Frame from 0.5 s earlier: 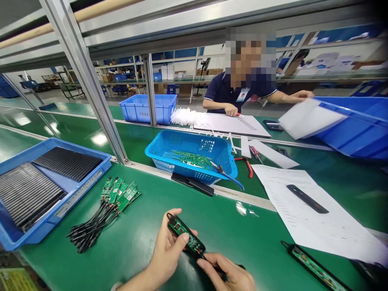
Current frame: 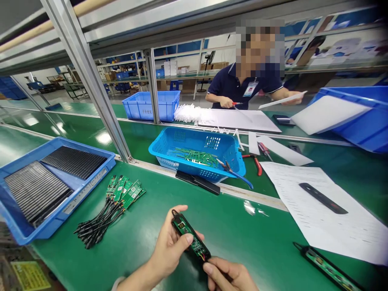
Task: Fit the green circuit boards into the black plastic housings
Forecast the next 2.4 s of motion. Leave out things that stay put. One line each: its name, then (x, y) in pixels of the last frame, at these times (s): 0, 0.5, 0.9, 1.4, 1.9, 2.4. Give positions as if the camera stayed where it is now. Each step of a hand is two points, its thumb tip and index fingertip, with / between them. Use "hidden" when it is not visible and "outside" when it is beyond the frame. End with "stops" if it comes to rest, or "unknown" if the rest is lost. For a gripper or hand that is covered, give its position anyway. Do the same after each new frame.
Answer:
black plastic housing with green circuit board and cable: (190, 237) (193, 251) (201, 269) (194, 252) (200, 253) (202, 256)
left hand: (195, 235)/(185, 209) (200, 253)/(200, 221) (208, 274)/(213, 239) (205, 254)/(201, 225) (209, 259)/(196, 217) (213, 271)/(198, 219)

